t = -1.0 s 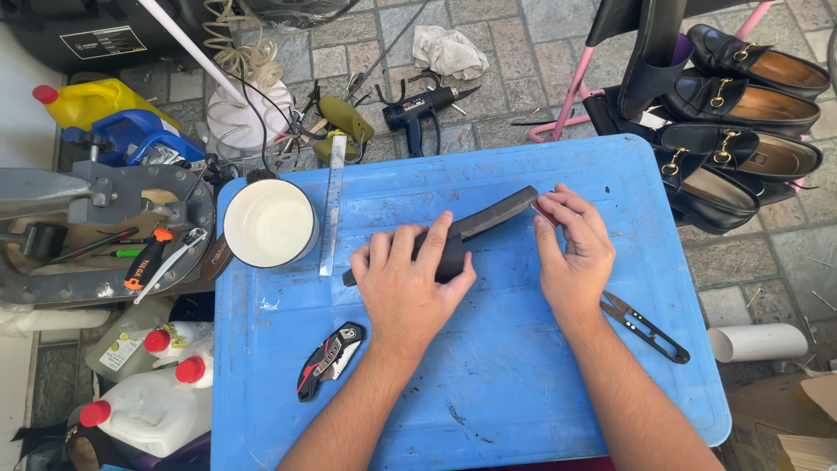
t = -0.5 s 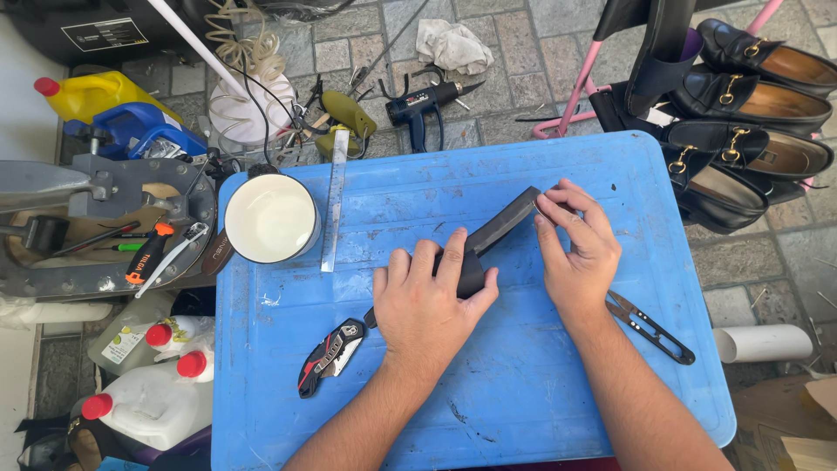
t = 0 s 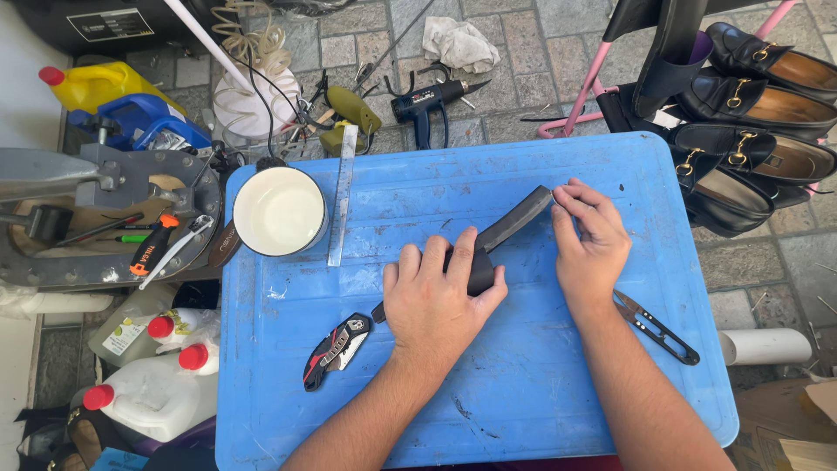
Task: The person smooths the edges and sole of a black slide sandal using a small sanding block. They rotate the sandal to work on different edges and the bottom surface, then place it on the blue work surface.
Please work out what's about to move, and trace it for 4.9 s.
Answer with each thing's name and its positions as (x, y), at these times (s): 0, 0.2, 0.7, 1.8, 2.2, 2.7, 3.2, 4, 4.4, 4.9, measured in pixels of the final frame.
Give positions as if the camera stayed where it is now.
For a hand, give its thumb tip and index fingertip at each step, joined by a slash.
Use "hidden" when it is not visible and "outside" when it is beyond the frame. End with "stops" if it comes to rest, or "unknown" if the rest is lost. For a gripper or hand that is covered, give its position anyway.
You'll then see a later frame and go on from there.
right hand: (555, 204)/(555, 189) (540, 225)/(541, 209) (519, 235)/(518, 221) (523, 239)/(518, 221) (544, 227)/(544, 203) (542, 226)/(538, 207) (542, 228)/(535, 213) (548, 214)/(542, 199) (539, 227)/(532, 208) (519, 241)/(512, 227)

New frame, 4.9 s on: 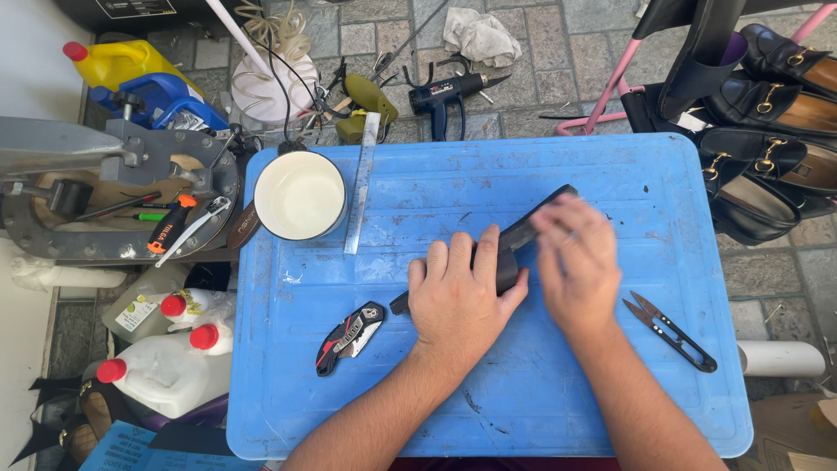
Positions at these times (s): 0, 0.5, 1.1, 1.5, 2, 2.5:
black slide sandal: (500, 253) (512, 267) (506, 281) (513, 288) (508, 320) (514, 321)
small reddish-brown sanding block: hidden (634, 229) (567, 293) (585, 283) (541, 315) (550, 258)
left hand: (526, 275)/(490, 230) (503, 295)/(531, 243) (495, 271)/(493, 211) (498, 272)/(503, 231) (509, 267)/(492, 276) (526, 248)/(518, 271)
right hand: (543, 234)/(537, 218) (648, 213)/(638, 211) (559, 302)/(559, 256) (568, 288)/(567, 263) (542, 309)/(536, 285) (547, 256)/(552, 231)

